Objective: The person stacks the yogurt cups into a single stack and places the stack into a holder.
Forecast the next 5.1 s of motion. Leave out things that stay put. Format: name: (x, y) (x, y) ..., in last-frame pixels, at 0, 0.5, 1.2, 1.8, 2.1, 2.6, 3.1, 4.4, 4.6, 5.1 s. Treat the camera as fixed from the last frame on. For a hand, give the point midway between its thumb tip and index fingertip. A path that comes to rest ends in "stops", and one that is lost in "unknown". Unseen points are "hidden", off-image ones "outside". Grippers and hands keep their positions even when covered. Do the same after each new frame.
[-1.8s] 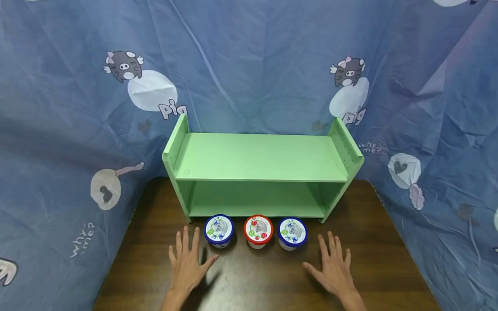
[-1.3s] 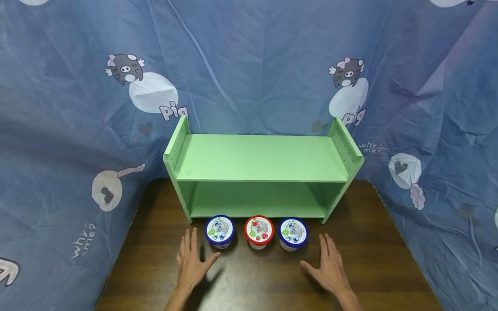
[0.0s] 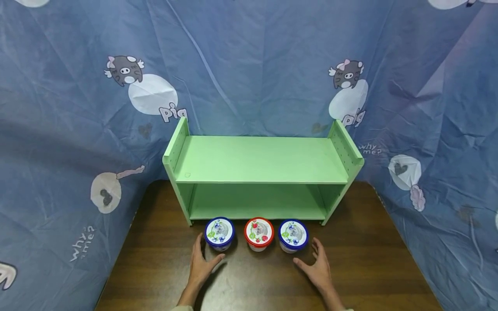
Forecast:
blue-lidded yogurt cup: (293, 236) (293, 236) (292, 236) (293, 236) (295, 236) (297, 234) (297, 231) (282, 218) (277, 218) (271, 218)
right hand: (299, 243) (294, 240) (291, 237) (291, 237) (292, 237) (294, 235) (294, 232) (279, 218) (275, 218) (269, 218)

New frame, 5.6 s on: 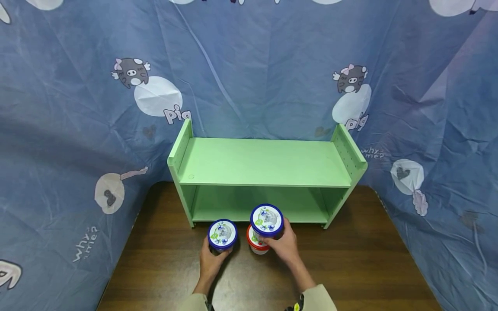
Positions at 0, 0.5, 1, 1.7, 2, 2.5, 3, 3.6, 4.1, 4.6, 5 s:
blue-lidded yogurt cup: (223, 235) (223, 235) (223, 236) (222, 237) (221, 235) (221, 230) (222, 221) (227, 214) (234, 210) (247, 207) (255, 208)
left hand: (221, 235) (221, 236) (221, 236) (220, 238) (219, 237) (219, 230) (220, 222) (226, 216) (234, 212) (246, 210) (253, 210)

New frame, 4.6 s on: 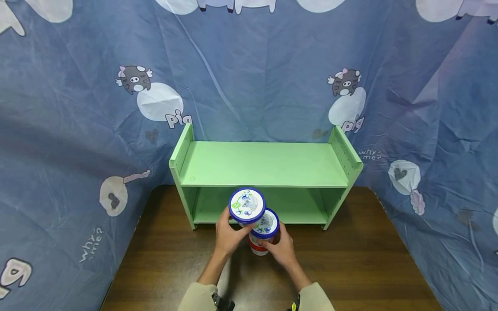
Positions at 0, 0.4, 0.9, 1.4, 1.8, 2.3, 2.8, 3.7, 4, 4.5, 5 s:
blue-lidded yogurt cup: (247, 208) (255, 209) (261, 211) stops
left hand: (245, 211) (252, 211) (258, 212) (259, 212) (259, 212) (258, 212) (255, 213) (254, 227) (253, 229) (251, 233) (253, 235)
right hand: (263, 225) (264, 225) (264, 225) (264, 225) (264, 226) (264, 225) (271, 225) (295, 214) (304, 210) (320, 201) (334, 193)

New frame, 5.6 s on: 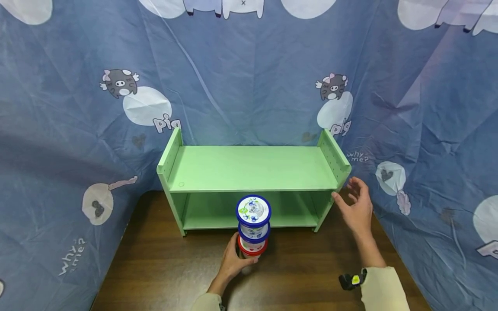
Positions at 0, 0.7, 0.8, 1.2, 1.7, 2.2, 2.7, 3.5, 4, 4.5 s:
blue-lidded yogurt cup: (254, 216) (254, 216) (254, 216) (254, 216) (253, 216) (254, 216) (253, 216) (254, 214) (255, 210) (256, 200)
blue-lidded yogurt cup: (254, 239) (254, 239) (254, 239) (254, 239) (253, 240) (254, 240) (254, 239) (254, 238) (255, 235) (256, 226)
red-lidded yogurt cup: (252, 252) (252, 252) (252, 252) (252, 252) (252, 252) (252, 252) (252, 252) (252, 251) (253, 248) (254, 241)
left hand: (245, 241) (248, 240) (248, 240) (248, 240) (248, 239) (248, 240) (249, 241) (248, 239) (249, 235) (250, 229)
right hand: (336, 183) (337, 167) stops

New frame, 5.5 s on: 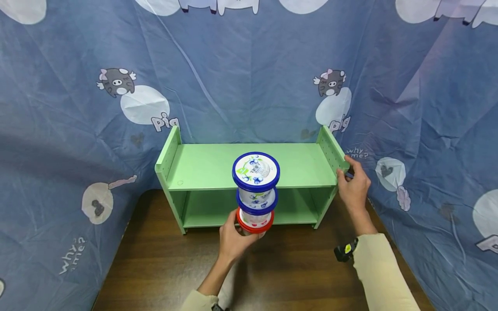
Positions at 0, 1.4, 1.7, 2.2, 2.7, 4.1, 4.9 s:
blue-lidded yogurt cup: (256, 180) (256, 133) (257, 125) (259, 113) (259, 110) (256, 105) (256, 105)
blue-lidded yogurt cup: (257, 208) (258, 168) (259, 159) (260, 146) (259, 141) (257, 135) (258, 135)
red-lidded yogurt cup: (255, 227) (257, 191) (258, 183) (258, 170) (257, 164) (257, 158) (257, 158)
left hand: (250, 217) (253, 187) (255, 179) (255, 168) (254, 163) (254, 158) (249, 155)

